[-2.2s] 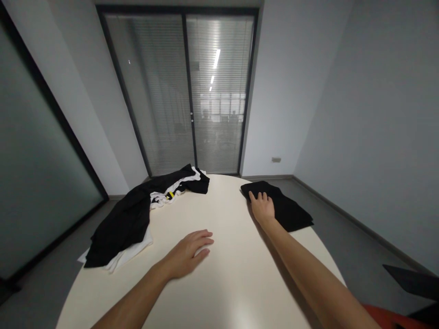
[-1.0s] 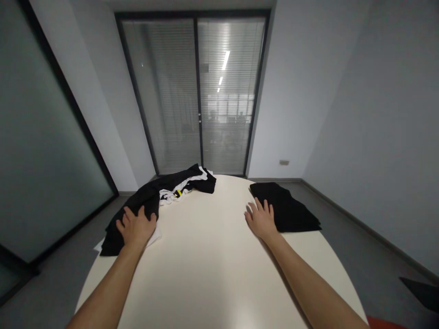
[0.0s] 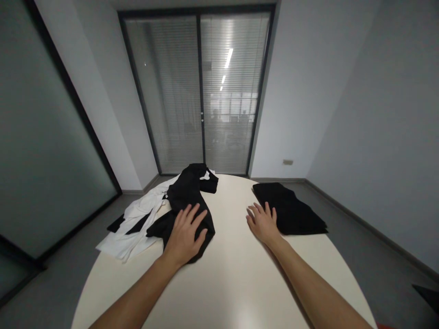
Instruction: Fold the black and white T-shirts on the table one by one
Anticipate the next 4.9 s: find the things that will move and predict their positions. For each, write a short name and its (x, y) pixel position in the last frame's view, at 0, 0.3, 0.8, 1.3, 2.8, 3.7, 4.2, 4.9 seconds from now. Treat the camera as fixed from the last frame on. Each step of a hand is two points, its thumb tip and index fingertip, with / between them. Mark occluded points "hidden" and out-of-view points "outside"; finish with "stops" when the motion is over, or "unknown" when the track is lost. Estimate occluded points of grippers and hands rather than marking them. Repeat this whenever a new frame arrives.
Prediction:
black T-shirt with grey Nike logo: (187, 203) (199, 213) (218, 249) (225, 259) (255, 252) (225, 252) (210, 230) (213, 224)
left hand: (204, 229)/(207, 215) (209, 242)/(214, 227) (209, 234)/(210, 218) (208, 238)/(217, 228) (231, 265)/(239, 266) (206, 224)/(204, 212) unknown
right hand: (249, 216)/(249, 209) (243, 217)/(241, 209) (229, 239)/(227, 240) (227, 236)/(224, 232) (275, 202)/(282, 192) (242, 244)/(241, 237) (253, 235)/(246, 224) (265, 221)/(257, 214)

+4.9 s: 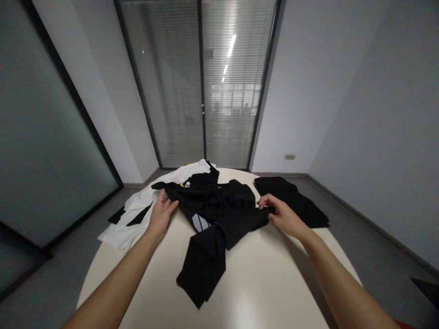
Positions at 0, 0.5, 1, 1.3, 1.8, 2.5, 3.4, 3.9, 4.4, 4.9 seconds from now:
black T-shirt with grey Nike logo: (214, 218) (219, 224) (213, 229) (210, 232) (209, 231) (211, 220) (211, 215) (211, 208) stops
left hand: (179, 199)/(167, 186) (198, 220)/(196, 202) (166, 199)/(164, 194) (178, 208)/(179, 197) (163, 203)/(167, 198) (192, 221)/(195, 210) (206, 259)/(208, 225) (197, 221)/(196, 218) (190, 217)/(196, 219) (193, 225)/(196, 217)
right hand: (267, 215)/(260, 208) (253, 249)/(240, 234) (275, 228)/(252, 217) (253, 246)/(240, 221) (273, 252)/(252, 215) (276, 266)/(252, 224) (246, 241)/(242, 240) (252, 220)/(247, 223) (246, 224)/(245, 225) (258, 208)/(254, 206)

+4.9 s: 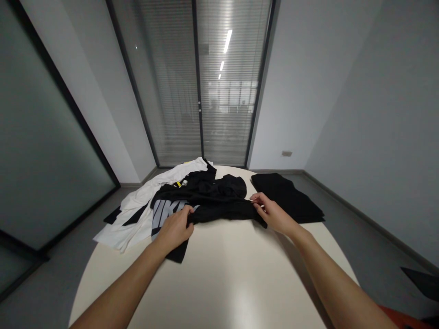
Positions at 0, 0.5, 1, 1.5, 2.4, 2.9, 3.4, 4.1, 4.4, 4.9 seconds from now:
black T-shirt with grey Nike logo: (208, 203) (209, 203) (210, 204) (211, 204) (215, 200) (215, 198) (213, 209) (218, 229) (215, 245) (218, 248)
left hand: (191, 223)/(193, 215) (191, 218)/(193, 218) (189, 215)/(191, 220) (190, 227)/(192, 226) (168, 192)/(172, 192) (152, 190)/(155, 191) unknown
right hand: (254, 204)/(251, 202) (261, 197)/(256, 195) (265, 193)/(260, 192) (271, 193)/(266, 190) (273, 192)/(270, 191) (275, 190)/(270, 187) (278, 192)/(273, 190) (269, 248)/(267, 249) (267, 251)/(273, 253) (265, 256)/(248, 240)

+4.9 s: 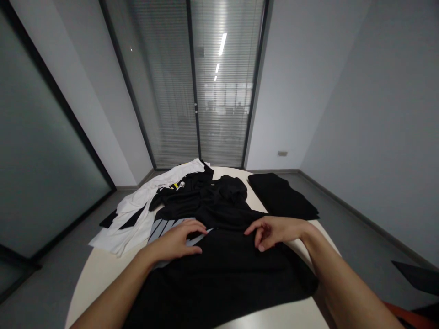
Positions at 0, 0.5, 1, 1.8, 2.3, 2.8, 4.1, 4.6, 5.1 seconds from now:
black T-shirt with grey Nike logo: (216, 249) (219, 256) (216, 253) (216, 258) (216, 249) (217, 252) (218, 252) (218, 249) (220, 247)
left hand: (200, 255)/(207, 237) (199, 291)/(209, 232) (207, 205)/(204, 202) (220, 229)/(209, 213) (212, 207)/(208, 201) (211, 213)/(206, 204) (216, 213)/(211, 202) (216, 208)/(211, 200) unknown
right hand: (262, 254)/(246, 240) (246, 277)/(253, 270) (218, 203)/(222, 203) (227, 219)/(232, 207) (222, 206)/(230, 197) (227, 208)/(230, 203) (230, 210)/(234, 204) (250, 195)/(252, 195) (278, 182)/(277, 179)

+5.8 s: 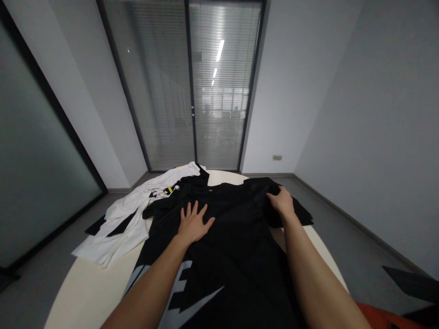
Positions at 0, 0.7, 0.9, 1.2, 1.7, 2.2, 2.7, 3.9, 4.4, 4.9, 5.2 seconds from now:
black T-shirt with grey Nike logo: (215, 254) (214, 253) (214, 253) (213, 254) (214, 265) (209, 256) stops
right hand: (267, 194)/(276, 187) (237, 204)/(236, 197) (232, 203)/(232, 196) (230, 204)/(232, 199) (227, 221)/(235, 210) (222, 211)/(228, 200) (224, 209)/(228, 202) (247, 209)/(245, 197) (247, 205)/(253, 196) (247, 212)/(253, 209) (252, 213)/(256, 210)

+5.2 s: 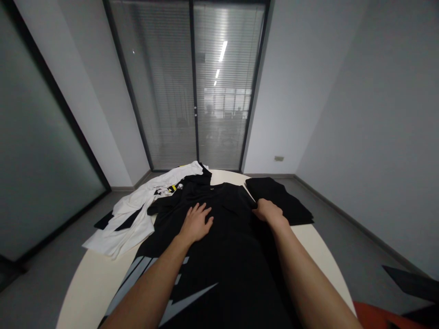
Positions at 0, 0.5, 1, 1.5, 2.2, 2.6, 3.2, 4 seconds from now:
black T-shirt with grey Nike logo: (213, 252) (210, 251) (206, 251) (207, 250) (213, 247) (211, 248) (204, 248) (204, 251)
left hand: (212, 217)/(211, 208) (209, 214)/(211, 209) (208, 216)/(210, 208) (213, 216)/(213, 208) (221, 219)/(230, 217) (234, 249)/(240, 245) (248, 303)/(250, 287) outside
right hand: (254, 211)/(257, 208) (238, 211)/(240, 200) (219, 222)/(221, 212) (223, 223)/(225, 220) (237, 244)/(230, 223) (245, 236)/(234, 226) (240, 231)/(232, 224) (237, 231)/(230, 223)

